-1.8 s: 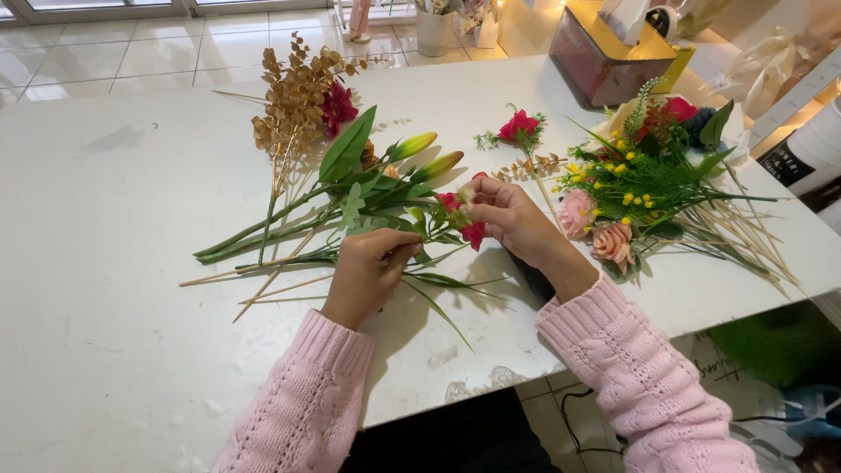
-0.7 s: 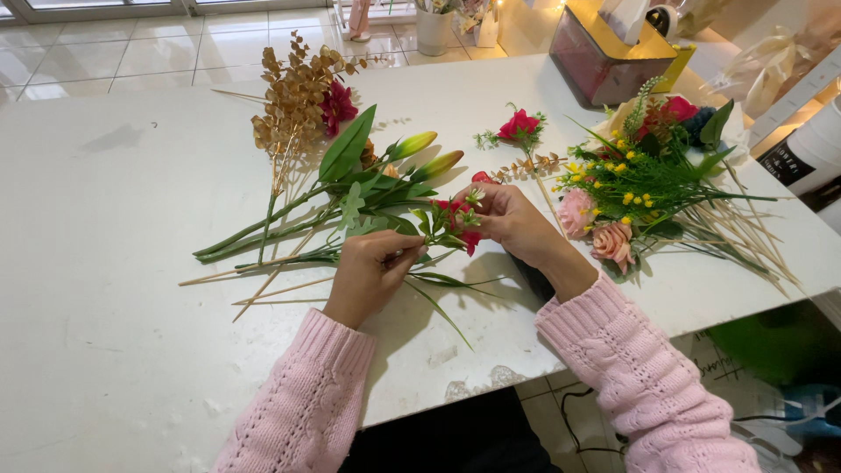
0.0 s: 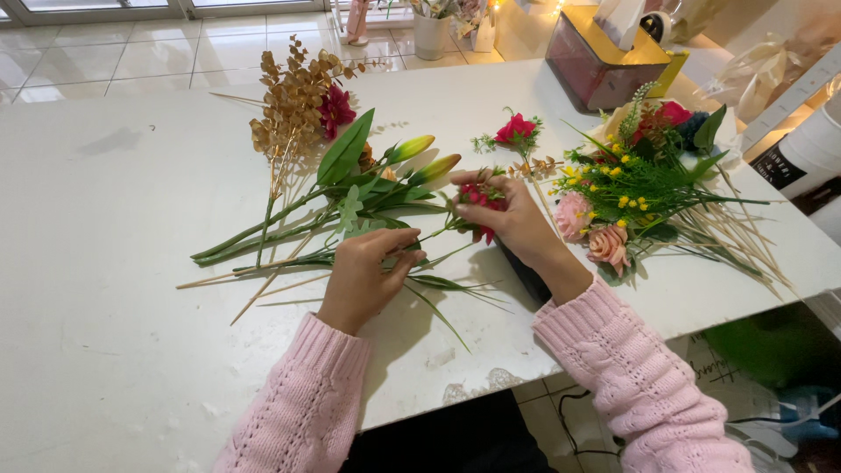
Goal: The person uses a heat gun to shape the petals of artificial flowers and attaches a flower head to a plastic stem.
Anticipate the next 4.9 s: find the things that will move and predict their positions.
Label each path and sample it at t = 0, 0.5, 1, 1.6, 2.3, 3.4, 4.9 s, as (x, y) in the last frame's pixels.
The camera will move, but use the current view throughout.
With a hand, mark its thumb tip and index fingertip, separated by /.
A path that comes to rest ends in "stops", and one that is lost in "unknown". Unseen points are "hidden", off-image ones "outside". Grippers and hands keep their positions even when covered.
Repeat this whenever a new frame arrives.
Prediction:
pink-red rose stem with green leaves: (476, 208) (471, 158) (597, 34) (625, 152) (603, 149) stops
red rose stem with fern sprigs: (516, 134) (516, 134) (516, 134) (516, 134) (516, 134) (484, 98) (391, 166)
small gold eucalyptus sprig: (530, 168) (530, 168) (530, 168) (530, 168) (530, 168) (493, 139) (441, 225)
left hand: (417, 250)/(419, 232) (419, 236)/(427, 228) (438, 245)/(461, 259) (448, 260)/(462, 269) (453, 271)/(459, 267) (452, 277)/(459, 268) (402, 239)/(410, 223)
right hand: (459, 208)/(452, 181) (441, 238)/(419, 226) (571, 126)/(564, 124) (680, 168)/(672, 165) (570, 223)/(557, 219) (519, 226)/(510, 192) (467, 244)/(459, 215)

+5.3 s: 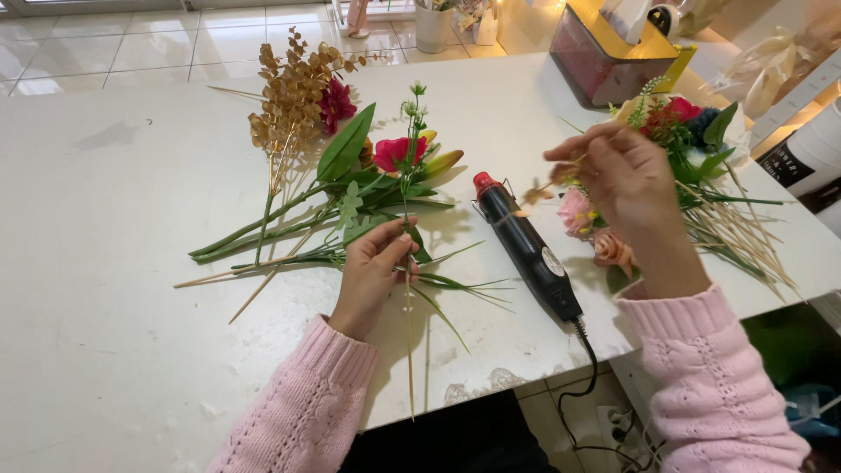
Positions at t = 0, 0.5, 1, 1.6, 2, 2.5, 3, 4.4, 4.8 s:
red rose stem with fern sprigs: (401, 160) (419, 160) (449, 146) (541, 139) (466, 221) (457, 277) (442, 268) (410, 257) (411, 258)
small gold eucalyptus sprig: (548, 185) (650, 119) (654, 132) (658, 149) stops
black heat gun with red nozzle: (527, 247) (527, 247) (527, 247) (527, 247) (527, 247) (527, 247) (527, 247) (528, 259) (548, 268)
left hand: (408, 238)/(415, 220) (414, 240)/(424, 223) (417, 242)/(426, 213) (407, 242)/(410, 203) (411, 242)/(427, 229) (429, 285)/(443, 233) (463, 292)/(449, 256) (401, 235)/(408, 223) (399, 228)/(409, 224)
right hand: (585, 145)/(572, 138) (670, 144)/(660, 96) (596, 173)/(586, 138) (530, 143)/(554, 134) (543, 188)/(508, 187) (463, 278)/(439, 258) (449, 272)/(451, 242) (566, 284)/(545, 277) (625, 304)/(578, 266)

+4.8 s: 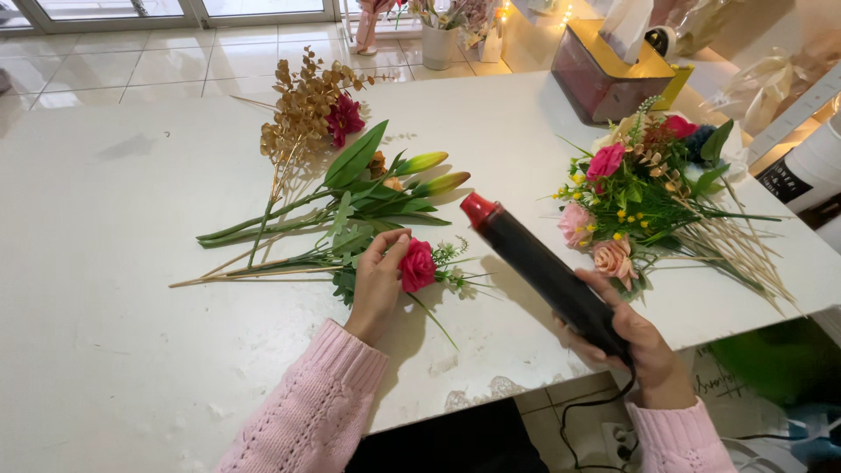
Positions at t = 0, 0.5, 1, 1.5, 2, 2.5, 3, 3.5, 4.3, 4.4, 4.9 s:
black heat gun with red nozzle: (545, 275) (524, 331) (520, 323) stops
right hand: (622, 312)/(576, 276) (614, 363)/(569, 330) (606, 359)/(561, 327) (604, 358)/(562, 325) (602, 358)/(560, 325) (597, 353)/(560, 324) (599, 355)/(562, 320) (611, 364)/(564, 317) stops

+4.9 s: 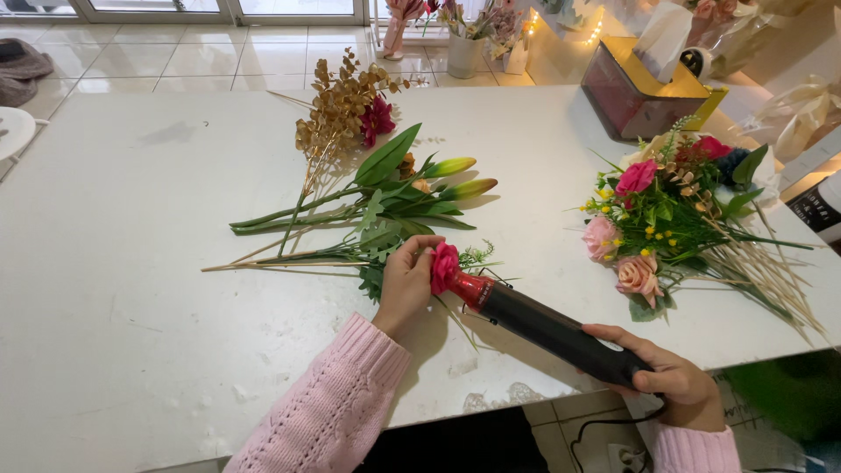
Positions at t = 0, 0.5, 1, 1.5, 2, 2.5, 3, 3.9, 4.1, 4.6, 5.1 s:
black heat gun with red nozzle: (547, 327) (550, 323) (548, 326) (548, 327) (548, 327) (553, 315) (560, 276) (555, 242) stops
left hand: (430, 251)/(445, 246) (430, 252)/(445, 246) (428, 250)/(444, 243) (430, 249)/(444, 244) (432, 247)/(444, 242) (431, 246)/(443, 243) (428, 234)/(442, 247) (436, 262)/(436, 239) (434, 263)/(436, 238) (438, 275)/(438, 241) (436, 270)/(437, 236)
right hand: (635, 378)/(586, 329) (633, 372)/(588, 327) (631, 372)/(587, 330) (627, 372)/(585, 330) (625, 370)/(586, 333) (639, 375)/(593, 322) (592, 333)/(583, 282) (508, 308)/(484, 277) (452, 258)/(442, 252) (443, 264)/(434, 249) (442, 262)/(436, 249)

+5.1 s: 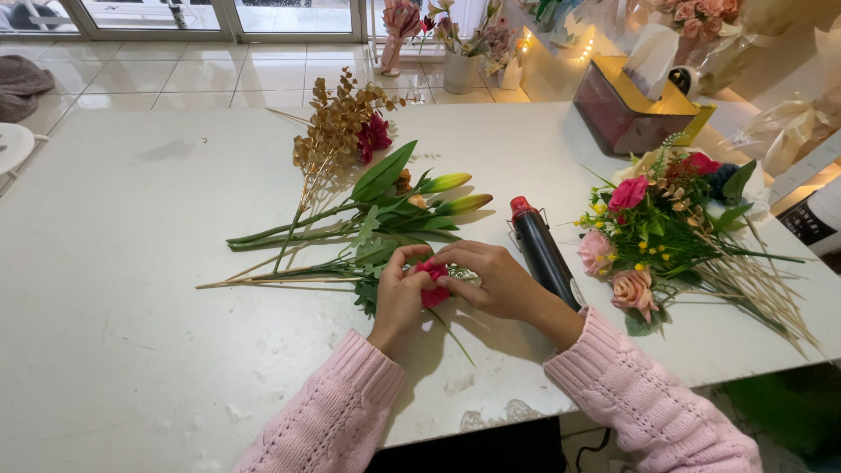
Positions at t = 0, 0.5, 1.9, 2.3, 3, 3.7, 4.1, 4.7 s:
left hand: (432, 286)/(433, 252) (414, 265)/(425, 250) (450, 260)/(431, 246) (447, 289)/(428, 252) (438, 303)/(434, 249) (448, 292)/(435, 251) (462, 289)/(432, 253) (438, 290)/(436, 252)
right hand: (437, 278)/(431, 266) (440, 284)/(445, 279) (436, 290)/(444, 275) (447, 294)/(438, 278) (449, 273)/(448, 273) (454, 276)/(450, 274) (453, 288)/(450, 275) (448, 281)/(450, 278)

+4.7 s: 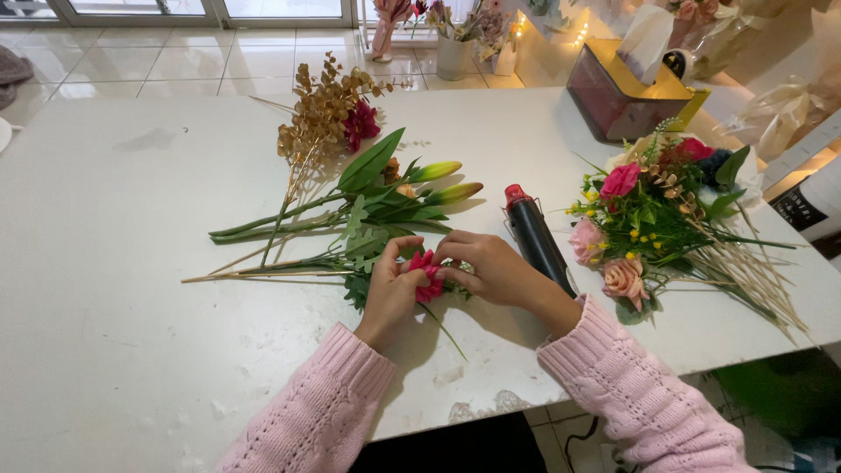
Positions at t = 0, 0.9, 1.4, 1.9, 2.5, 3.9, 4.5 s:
left hand: (426, 280)/(425, 242) (440, 284)/(427, 248) (428, 288)/(428, 247) (434, 273)/(429, 245) (407, 254)/(423, 243) (428, 291)/(426, 239) (413, 267)/(419, 239)
right hand: (436, 272)/(438, 269) (439, 273)/(438, 267) (437, 274)/(437, 269) (440, 279)/(437, 267) (439, 283)/(430, 254) (446, 244)/(450, 252) (437, 278)/(448, 270)

